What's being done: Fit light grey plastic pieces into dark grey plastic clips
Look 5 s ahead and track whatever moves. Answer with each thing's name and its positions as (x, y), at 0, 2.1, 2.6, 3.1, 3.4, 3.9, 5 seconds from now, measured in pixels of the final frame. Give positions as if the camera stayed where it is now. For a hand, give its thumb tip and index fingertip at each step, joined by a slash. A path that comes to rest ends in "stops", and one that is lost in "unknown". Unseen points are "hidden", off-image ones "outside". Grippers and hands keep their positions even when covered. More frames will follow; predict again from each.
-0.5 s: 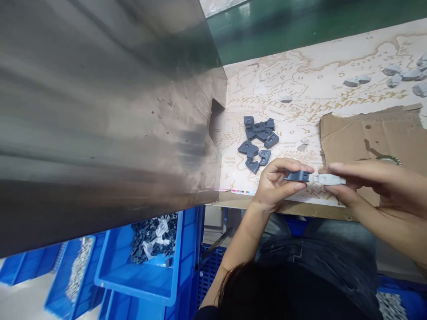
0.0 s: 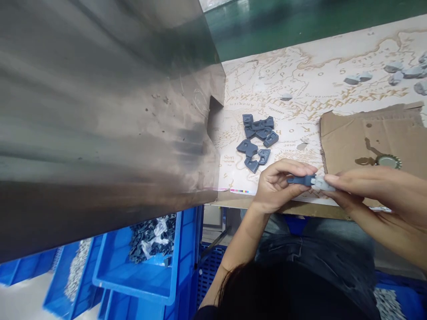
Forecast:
dark grey plastic clip: (302, 180) outside stops
dark grey plastic clip: (264, 156) hidden (287, 155) (308, 173) (314, 174) (317, 179) (326, 187)
light grey plastic piece: hidden hidden hidden outside outside (416, 161) (353, 187)
left hand: (314, 190)/(304, 175) (272, 169)/(281, 155) (291, 161)/(282, 146) (321, 174)/(302, 169) (327, 178)/(310, 173) (307, 174)/(317, 173) (338, 194)/(336, 181)

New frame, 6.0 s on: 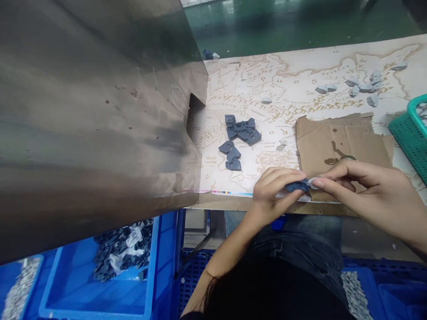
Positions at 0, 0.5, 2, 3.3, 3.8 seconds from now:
dark grey plastic clip: (298, 187) (286, 171) hidden outside outside
light grey plastic piece: (312, 182) (293, 164) hidden outside outside
dark grey plastic clip: hidden hidden hidden (271, 137) (283, 147)
left hand: (305, 188)/(310, 180) (295, 175)/(293, 168) (243, 107)/(244, 100) (275, 141)/(273, 133) (286, 158)/(271, 148)
right hand: (314, 180)/(321, 189) (387, 103)/(327, 131) (262, 103)/(262, 105) outside outside

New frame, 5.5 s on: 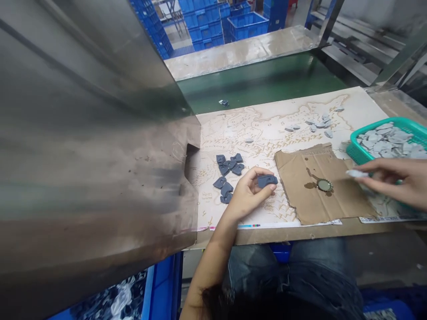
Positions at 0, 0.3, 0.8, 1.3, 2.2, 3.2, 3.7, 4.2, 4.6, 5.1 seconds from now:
dark grey plastic clip: (267, 180) (274, 185) (274, 185) (278, 188) (268, 168) (255, 92) stops
light grey plastic piece: (356, 173) (328, 183) (327, 181) (295, 189) (268, 159) (262, 93) stops
dark grey plastic clip: hidden hidden hidden hidden hidden hidden (250, 168) (260, 164) (263, 168) (265, 175)
light grey plastic piece: hidden hidden hidden hidden hidden hidden hidden (366, 174) (337, 174) (332, 175)
left hand: (278, 185)/(271, 177) (282, 192)/(282, 183) (280, 191)/(279, 182) (285, 194)/(282, 184) (267, 167)/(269, 165) (243, 171)/(248, 163) (257, 172)/(255, 169) (277, 175)/(262, 164) (274, 176)/(262, 166) (275, 181)/(268, 170)
right hand: (362, 180)/(355, 173) (331, 186)/(325, 184) (334, 183)/(325, 184) (303, 192)/(298, 190) (271, 152)/(259, 148) unknown

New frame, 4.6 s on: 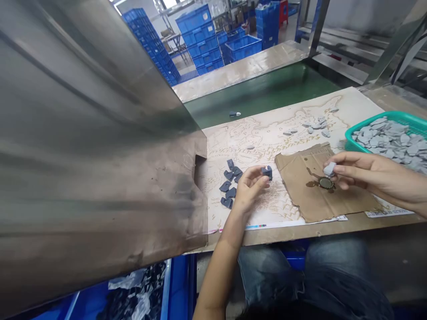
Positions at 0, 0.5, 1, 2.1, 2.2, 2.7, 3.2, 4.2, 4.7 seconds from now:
dark grey plastic clip: (266, 172) (268, 177) (262, 179) (268, 180) (269, 180) (267, 180) (269, 184) (261, 101) (261, 101)
light grey plastic piece: (330, 169) (322, 169) (320, 177) (281, 171) (277, 170) (269, 169) (265, 172) (263, 104) (263, 104)
left hand: (271, 176)/(262, 169) (273, 181)/(268, 172) (268, 183)/(264, 174) (274, 182)/(264, 179) (272, 183)/(263, 181) (268, 182)/(263, 181) (271, 184)/(267, 182) (234, 169)/(238, 160) (249, 179)/(251, 171)
right hand: (334, 170)/(325, 169) (324, 172)/(324, 171) (328, 182)/(324, 182) (288, 172)/(290, 170) (284, 175)/(285, 170) (280, 175)/(280, 169) (275, 176)/(275, 175) (288, 96)/(291, 91) unknown

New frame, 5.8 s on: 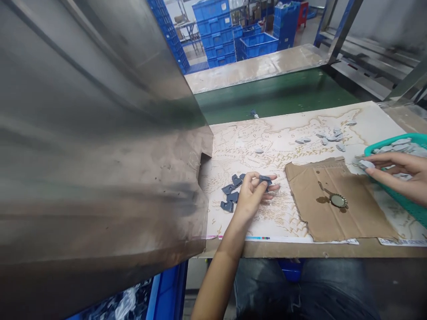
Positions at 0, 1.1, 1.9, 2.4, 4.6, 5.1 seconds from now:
dark grey plastic clip: (265, 181) (270, 183) (278, 190) (278, 192) hidden hidden
light grey plastic piece: (366, 164) (343, 193) (343, 189) (298, 190) hidden (315, 186)
left hand: (272, 178)/(259, 179) (277, 183)/(270, 171) (286, 195)/(278, 185) (286, 197)/(278, 189) (241, 247)/(241, 230) (247, 190)/(247, 181)
right hand: (363, 167)/(361, 166) (341, 191)/(336, 193) (339, 191)/(338, 197) (299, 183)/(300, 191) unknown

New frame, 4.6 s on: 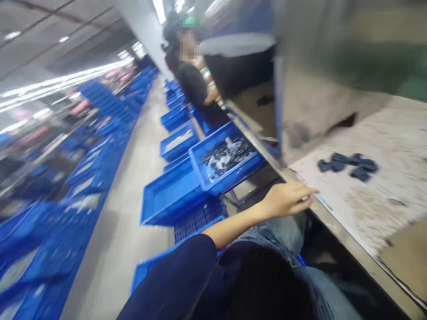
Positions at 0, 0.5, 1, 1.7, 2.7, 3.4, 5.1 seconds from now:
left hand: (310, 200)/(318, 196) (355, 187)/(365, 182) outside outside outside outside (399, 172)/(405, 172)

